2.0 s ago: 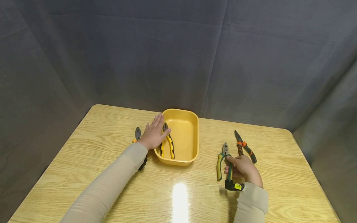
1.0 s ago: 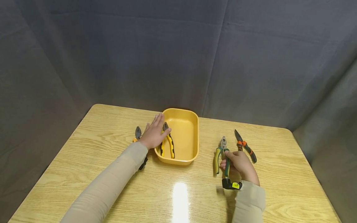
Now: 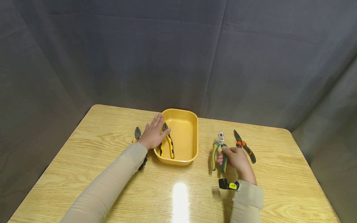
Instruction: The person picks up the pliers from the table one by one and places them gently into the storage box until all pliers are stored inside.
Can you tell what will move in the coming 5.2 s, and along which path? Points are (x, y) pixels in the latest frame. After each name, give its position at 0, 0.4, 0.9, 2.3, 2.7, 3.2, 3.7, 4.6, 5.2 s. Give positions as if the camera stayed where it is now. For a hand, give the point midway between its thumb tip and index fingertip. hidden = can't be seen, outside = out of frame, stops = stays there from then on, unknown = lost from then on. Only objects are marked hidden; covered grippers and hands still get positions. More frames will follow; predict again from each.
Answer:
green and yellow handled pliers: (220, 144) (219, 143) (219, 142) (214, 138) (212, 134) (210, 132) (203, 131) (194, 128) (188, 127)
right hand: (219, 148) (218, 147) (219, 146) (214, 141) (212, 138) (210, 135) (204, 135) (195, 132) (190, 131)

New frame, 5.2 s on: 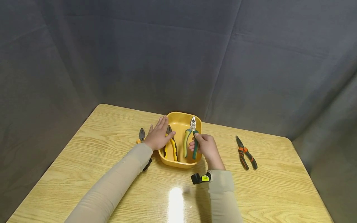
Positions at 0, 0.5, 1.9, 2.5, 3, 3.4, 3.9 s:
green and yellow handled pliers: (192, 131) (188, 130) (183, 131) (182, 132) (180, 132) stops
right hand: (194, 135) (189, 135) (186, 135) (186, 136) stops

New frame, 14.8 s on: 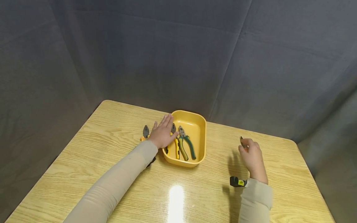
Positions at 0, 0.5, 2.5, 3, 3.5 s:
right hand: (239, 141) (241, 141) (249, 148) (249, 149) (249, 151)

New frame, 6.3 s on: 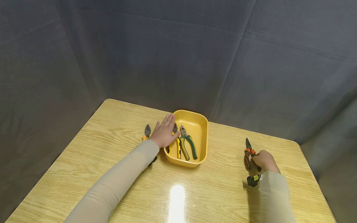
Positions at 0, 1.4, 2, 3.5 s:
right hand: (252, 158) (250, 157) (245, 156) (243, 154)

